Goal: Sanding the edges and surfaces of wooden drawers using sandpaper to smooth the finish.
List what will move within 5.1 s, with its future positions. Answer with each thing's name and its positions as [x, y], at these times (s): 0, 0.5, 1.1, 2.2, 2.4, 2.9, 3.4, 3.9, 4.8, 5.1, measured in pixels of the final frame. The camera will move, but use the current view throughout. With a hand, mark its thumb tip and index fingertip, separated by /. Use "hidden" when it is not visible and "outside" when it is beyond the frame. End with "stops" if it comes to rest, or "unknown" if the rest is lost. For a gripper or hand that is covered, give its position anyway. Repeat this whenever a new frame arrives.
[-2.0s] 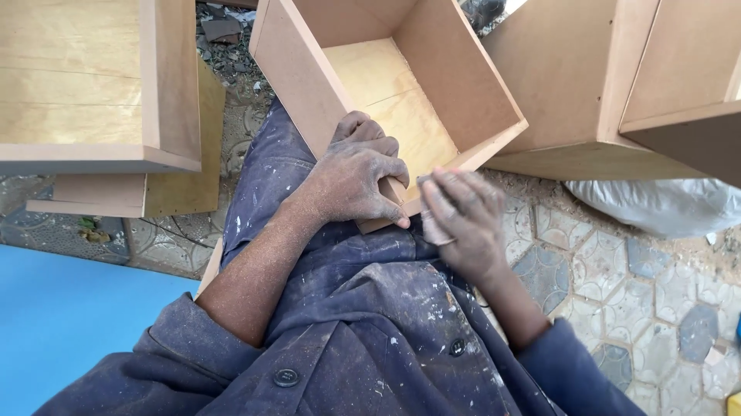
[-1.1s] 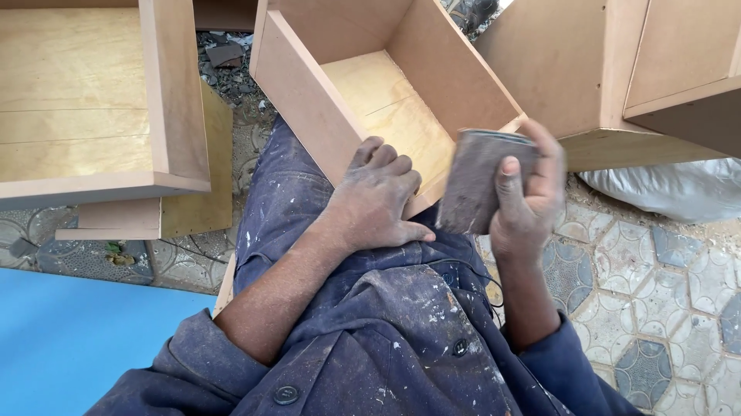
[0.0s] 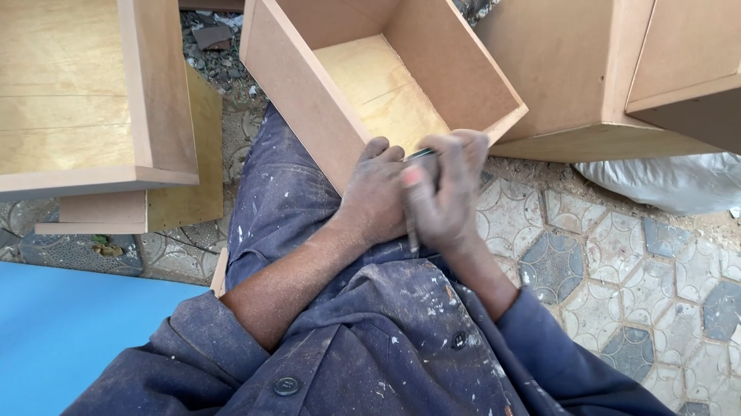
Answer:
folded sandpaper: [419, 191] [409, 177] [460, 142] [422, 171] [480, 141] [430, 165] [479, 143] [452, 214] [464, 208] [459, 222]
right hand: [405, 165]/[418, 146] [391, 143]/[409, 139] [441, 122]/[459, 111] [405, 146]/[412, 132] [476, 117]/[482, 105] [410, 143]/[422, 120] [472, 107]/[499, 111] [435, 192]/[459, 163] [435, 222]/[477, 170] [420, 245]/[473, 193]

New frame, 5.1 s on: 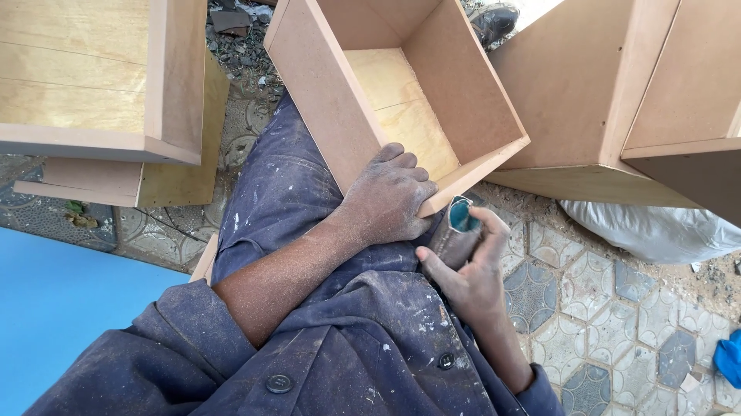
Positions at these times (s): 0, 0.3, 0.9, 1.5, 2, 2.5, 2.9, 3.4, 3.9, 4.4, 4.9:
folded sandpaper: [454, 237] [464, 232] [443, 212] [435, 206] [442, 223] [436, 191] [436, 193] [439, 197] [440, 210] [436, 225] [434, 213]
wooden drawer: [396, 96] [396, 96] [395, 90] [399, 89] [412, 85] [414, 86] [417, 83] [412, 83] [419, 78] [417, 81] [420, 85]
left hand: [431, 211]/[420, 197] [431, 210]/[422, 197] [427, 210]/[422, 201] [426, 211]/[420, 200] [416, 196]/[408, 186] [423, 204]/[409, 190] [422, 203]/[406, 192] [422, 199]/[406, 192] [418, 203]/[412, 190] stops
right hand: [412, 253]/[472, 211] [430, 247]/[457, 196] [432, 240]/[435, 188] [410, 223]/[429, 183] [411, 234]/[440, 199] [401, 191]/[438, 168] [402, 191]/[437, 172] [407, 200]/[434, 176] [407, 224]/[427, 184] [400, 253]/[424, 194] [403, 233]/[447, 179]

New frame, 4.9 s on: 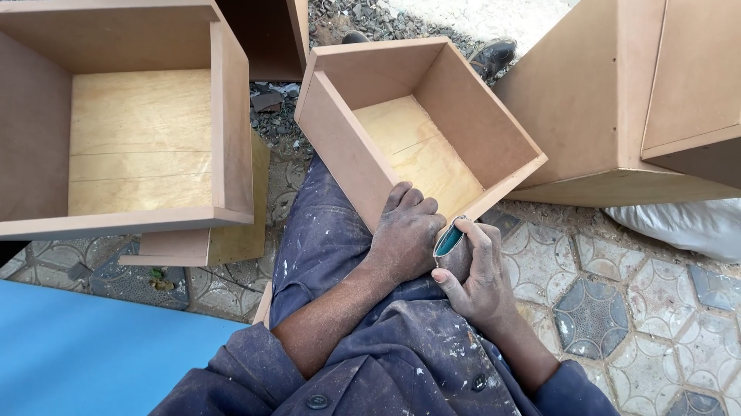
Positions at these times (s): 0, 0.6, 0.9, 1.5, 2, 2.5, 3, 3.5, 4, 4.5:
folded sandpaper: [453, 251] [462, 244] [460, 250] [488, 225] [483, 227] [457, 247] [483, 221] [476, 228] [490, 201] [454, 228]
left hand: [443, 238]/[434, 230] [441, 241]/[433, 231] [439, 245]/[433, 230] [447, 238]/[433, 226] [445, 236]/[432, 226] [442, 241]/[429, 228] [444, 237]/[431, 226] [445, 236]/[431, 227] [460, 267]/[449, 195] [435, 229]/[424, 164]
right hand: [428, 275]/[458, 217] [441, 252]/[466, 208] [433, 263]/[461, 214] [466, 232]/[478, 198] [463, 239]/[474, 216] [441, 267]/[444, 223] [467, 240]/[474, 203] [454, 239]/[467, 217] [473, 210]/[481, 190] [442, 244]/[438, 225]

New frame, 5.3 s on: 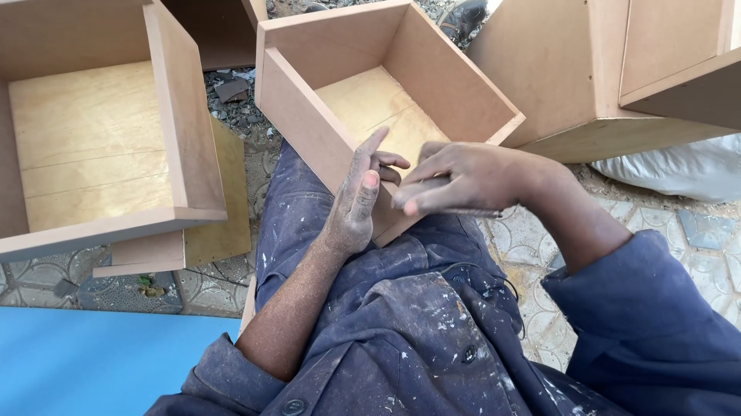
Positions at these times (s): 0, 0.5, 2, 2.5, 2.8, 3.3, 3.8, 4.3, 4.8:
folded sandpaper: [426, 194] [442, 218] [464, 217] [463, 221] [473, 211] [452, 234] [456, 218] stops
wooden drawer: [386, 107] [385, 111] [379, 117] [379, 119] [381, 121] [381, 125] [377, 128] [376, 122] [379, 119]
left hand: [371, 172]/[388, 130] [419, 203]/[416, 207] [443, 208]/[430, 206] [449, 205]/[432, 204] [446, 206]/[433, 203] [442, 202]/[431, 202] [443, 198]/[429, 203] [445, 202]/[428, 203] [446, 200]/[434, 206]
right hand: [410, 211]/[401, 199] [415, 241]/[452, 182] [457, 249]/[446, 194] [462, 251]/[446, 201] [479, 222]/[455, 197] [457, 246]/[429, 227] [450, 237]/[442, 198] [453, 245]/[446, 208] [453, 244]/[446, 207]

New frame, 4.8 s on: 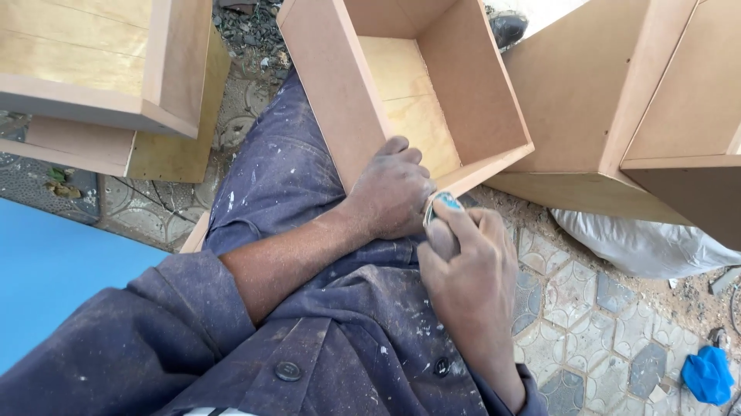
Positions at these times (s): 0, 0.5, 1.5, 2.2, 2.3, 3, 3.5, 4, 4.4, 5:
folded sandpaper: [441, 225] [438, 228] [452, 223] [466, 198] [433, 219] [478, 193] [467, 215] [444, 209] [444, 212] [435, 215]
wooden drawer: [404, 89] [399, 89] [409, 85] [412, 90] [415, 92] [416, 84] [414, 87] [414, 80] [421, 74] [423, 80]
left hand: [433, 202]/[419, 203] [430, 206]/[412, 202] [423, 210]/[406, 204] [418, 218]/[404, 177] [415, 202]/[410, 176] [419, 219]/[408, 181] [420, 193]/[408, 183] [421, 220]/[414, 183] [423, 219]/[413, 185] [413, 213]/[415, 188]
right hand: [431, 246]/[439, 207] [426, 249]/[435, 208] [441, 251]/[438, 206] [479, 203]/[451, 189] [434, 222]/[414, 193] [465, 211]/[490, 162] [434, 231]/[488, 190] [431, 237]/[433, 182] [430, 238]/[436, 187] [421, 237]/[428, 186]

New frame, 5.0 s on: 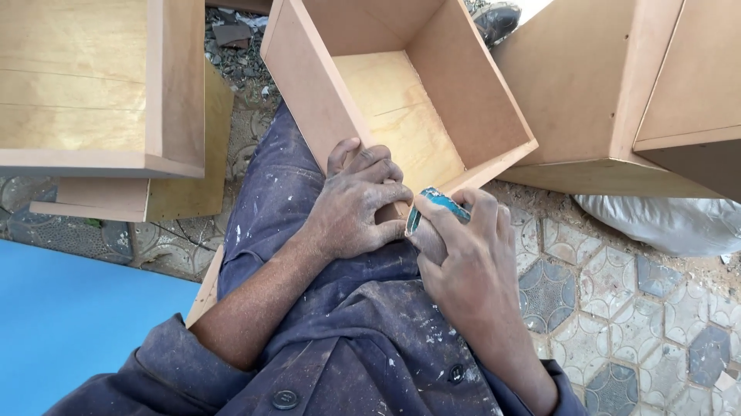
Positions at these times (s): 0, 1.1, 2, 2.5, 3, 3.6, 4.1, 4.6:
folded sandpaper: [432, 225] [452, 207] [491, 176] [460, 192] [479, 183] [422, 221] [435, 220] [431, 223]
left hand: [412, 227]/[410, 201] [421, 239]/[410, 164] [424, 165]/[410, 168] [429, 154]/[398, 171] stops
right hand: [422, 249]/[420, 199] [452, 205]/[433, 200] [463, 200]/[497, 139] [433, 218]/[478, 154] [440, 198]/[504, 151] [409, 234]/[437, 177] [427, 230]/[447, 179] [426, 232]/[436, 194]

